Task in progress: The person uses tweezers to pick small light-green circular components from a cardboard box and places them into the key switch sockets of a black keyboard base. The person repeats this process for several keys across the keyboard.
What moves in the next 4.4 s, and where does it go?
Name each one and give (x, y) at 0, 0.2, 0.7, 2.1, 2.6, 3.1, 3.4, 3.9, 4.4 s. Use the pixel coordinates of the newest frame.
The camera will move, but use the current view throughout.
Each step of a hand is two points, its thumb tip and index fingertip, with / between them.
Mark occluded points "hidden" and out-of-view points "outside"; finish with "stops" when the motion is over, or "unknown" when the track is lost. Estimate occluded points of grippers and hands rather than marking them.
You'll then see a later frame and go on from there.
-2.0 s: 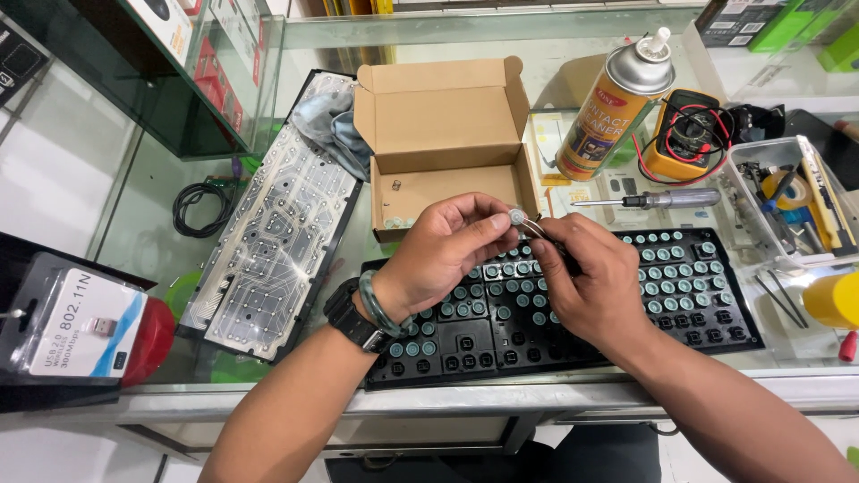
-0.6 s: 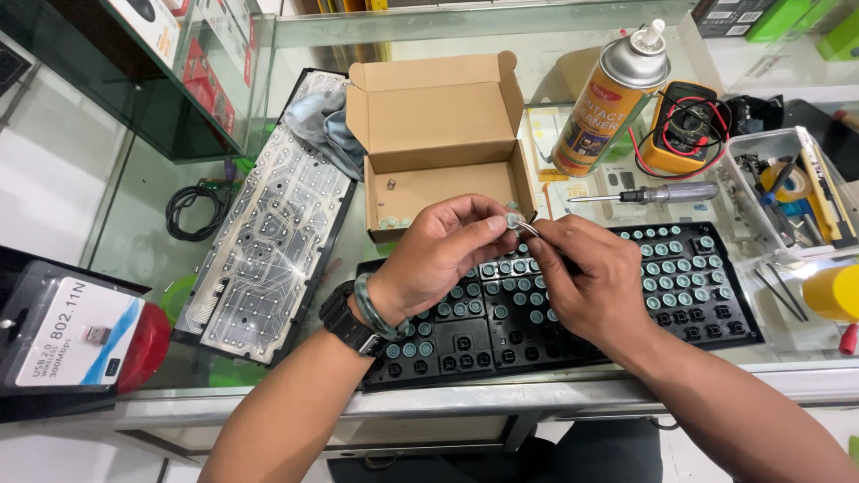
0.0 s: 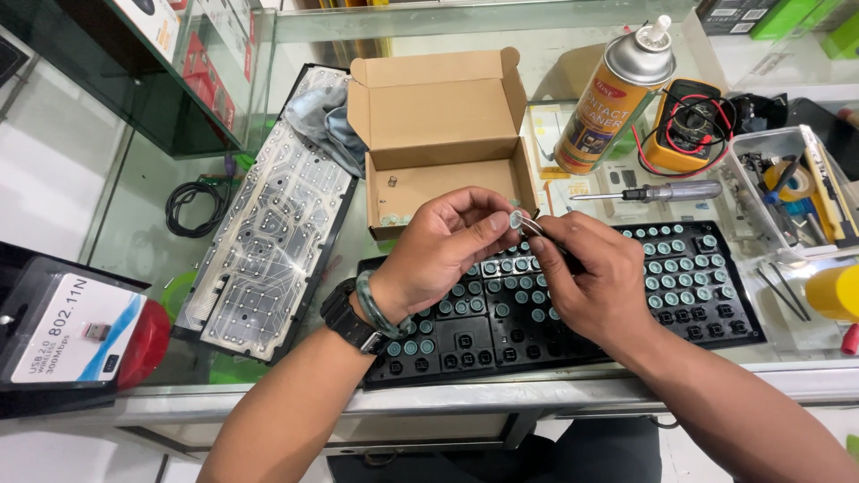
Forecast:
metal tweezers: (533, 228) (532, 227) (533, 232) (475, 327) (471, 333) (404, 357) (395, 360) (392, 360) (382, 390)
light-green rubber dome: (517, 219) (515, 218) (517, 222) (456, 331) (453, 338) (385, 360) (377, 363) (370, 361) (370, 361)
left hand: (503, 217)/(511, 207) (502, 215)/(510, 205) (507, 219)/(514, 210) (437, 202)/(433, 195) (431, 193)/(431, 186) (399, 167)/(403, 163) (396, 169)/(404, 168) (397, 173)/(409, 171) (402, 173)/(412, 171)
right hand: (537, 229)/(521, 228) (536, 230)/(521, 229) (534, 234)/(522, 233) (486, 330)/(496, 338) (485, 337)/(485, 340) (421, 360)/(425, 361) (422, 370)/(419, 367) (403, 367)/(424, 370) (388, 398)/(380, 367)

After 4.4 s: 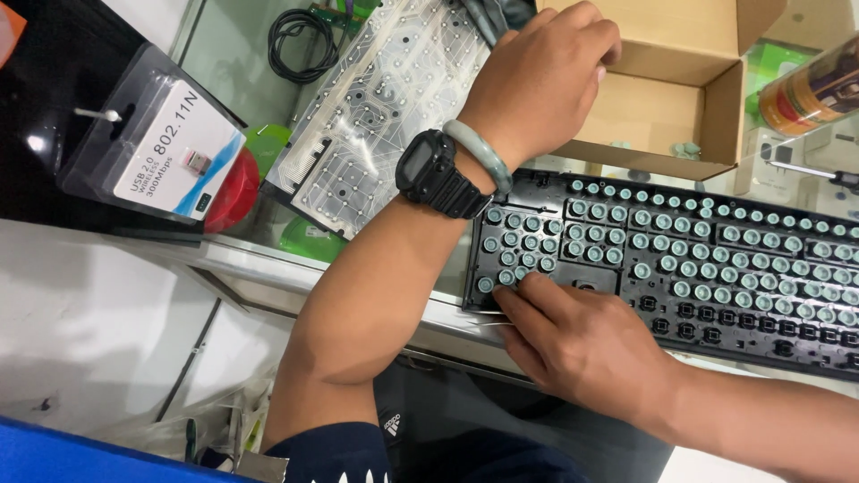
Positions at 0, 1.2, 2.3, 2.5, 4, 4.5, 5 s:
metal tweezers: (494, 318) (562, 322) (531, 306) (524, 300) (578, 279) stops
left hand: (588, 65)/(604, 66) (596, 79)/(610, 77) (602, 82)/(611, 80) (600, 81)/(613, 79) (603, 84)/(615, 83) stops
right hand: (499, 328)/(498, 293) (573, 289)/(561, 287) (549, 284)/(536, 278) (540, 278)/(536, 281) (596, 279)/(598, 275) (588, 284)/(590, 280) (585, 282)/(590, 279)

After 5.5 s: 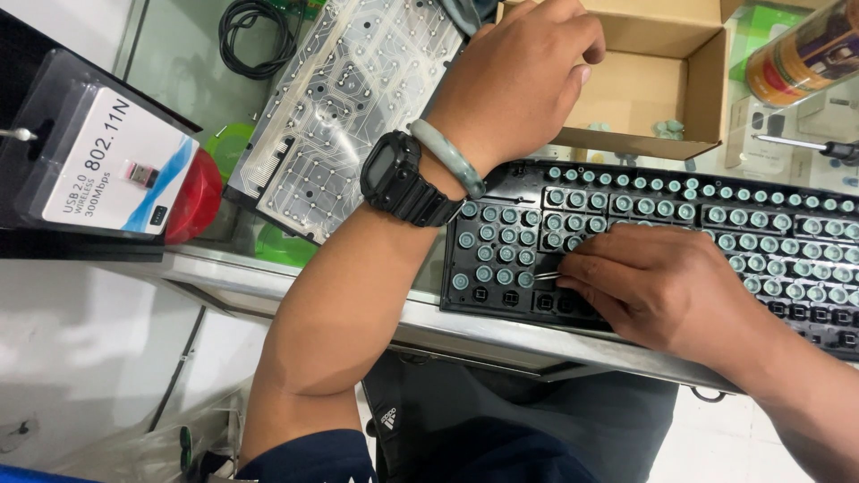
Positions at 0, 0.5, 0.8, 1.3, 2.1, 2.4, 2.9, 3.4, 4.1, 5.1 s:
metal tweezers: (548, 276) (547, 278) (533, 275) (525, 274) stops
right hand: (563, 277)/(563, 273) (560, 280)/(564, 271) (547, 278)/(547, 276) (544, 274)/(543, 271) stops

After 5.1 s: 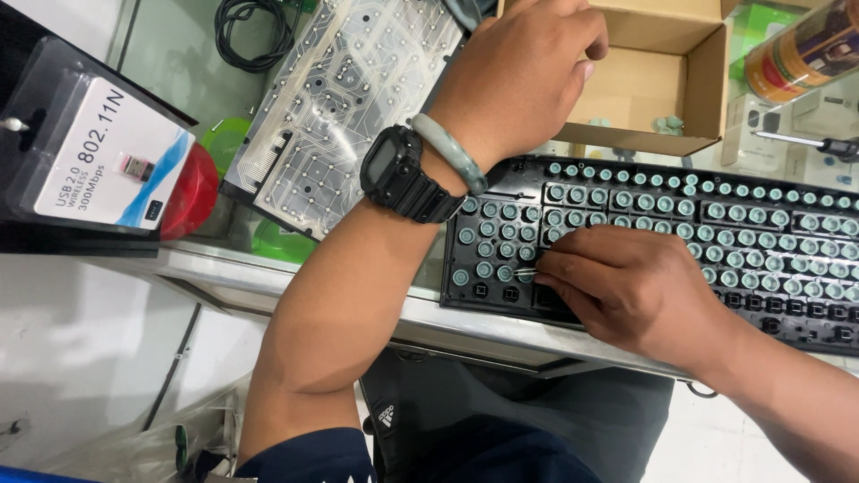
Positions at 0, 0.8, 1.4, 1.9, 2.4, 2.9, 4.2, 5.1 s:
metal tweezers: (526, 272) (525, 271) (643, 192) (742, 126) (704, 137) (722, 141) (707, 179) (712, 212)
left hand: (577, 61)/(589, 60) (579, 62)/(588, 62) (559, 43)/(590, 45) (531, 10)/(543, 10) (635, 140)/(585, 136) (645, 137)/(586, 131) (695, 143)/(701, 111) (737, 133)/(755, 103)
right hand: (542, 272)/(541, 266) (540, 271)/(540, 266) (716, 197)/(734, 167) (742, 146)/(762, 116) (698, 143)/(695, 127) (707, 139)/(712, 122) (699, 158)/(683, 159) (698, 182)/(682, 197)

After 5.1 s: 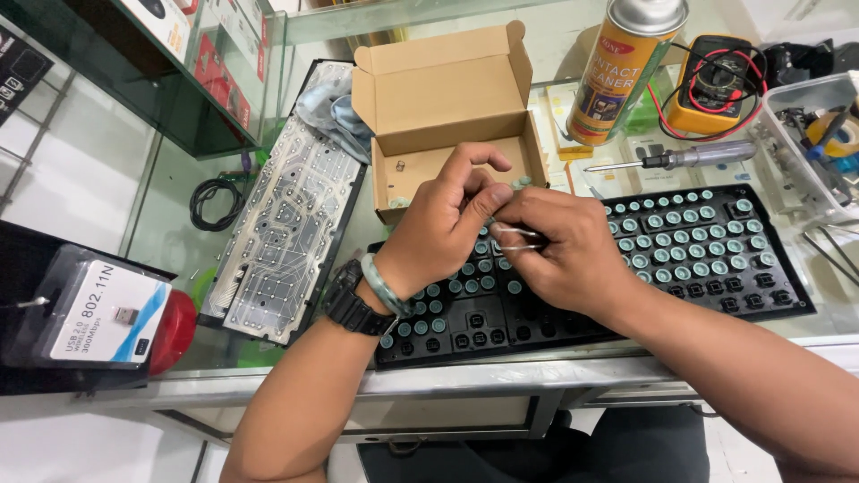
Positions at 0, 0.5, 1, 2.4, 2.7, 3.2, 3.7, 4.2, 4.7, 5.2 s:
metal tweezers: (518, 239) (536, 204) (533, 220) (542, 224) (558, 200) (544, 174) (515, 178) stops
light-green rubber dome: hidden (504, 198) hidden (512, 196) (516, 195) (494, 179) (482, 164) (485, 168) stops
left hand: (501, 185)/(504, 165) (471, 154)/(462, 189) (508, 211)/(494, 213) (506, 203)/(512, 182) (504, 198)/(521, 177) (493, 184)/(502, 161) (482, 172)/(487, 145) (485, 174)/(492, 148) (485, 180)/(491, 149) (487, 184)/(491, 148)
right hand: (499, 221)/(495, 234) (515, 199)/(509, 205) (508, 209)/(500, 219) (514, 194)/(519, 207) (524, 192)/(526, 204) (521, 199)/(544, 163) (523, 189)/(521, 176) stops

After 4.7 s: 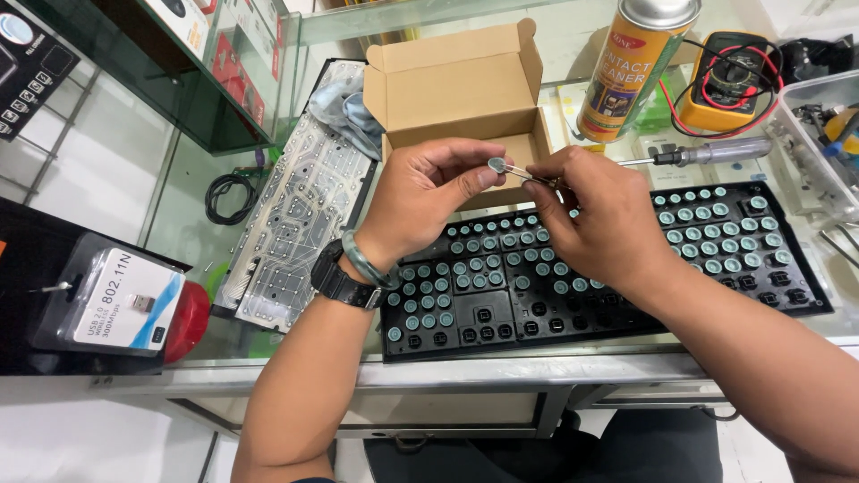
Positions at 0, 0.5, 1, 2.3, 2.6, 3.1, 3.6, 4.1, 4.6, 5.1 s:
metal tweezers: (528, 174) (528, 174) (515, 197) (497, 303) stops
light-green rubber dome: (497, 165) (498, 165) (485, 194) (481, 313) stops
left hand: (496, 174)/(502, 143) (497, 178)/(501, 142) (440, 135)/(443, 105) (441, 141)/(446, 125) (442, 142)/(445, 127) (444, 142)/(446, 130) (444, 146)/(450, 131) stops
right hand: (537, 184)/(534, 172) (539, 180)/(533, 172) (520, 207)/(523, 204) (517, 285)/(516, 303) (514, 297)/(509, 300) (512, 288)/(505, 295) (512, 293)/(508, 301) (513, 292)/(509, 299) (513, 290)/(505, 299) (510, 288)/(516, 302)

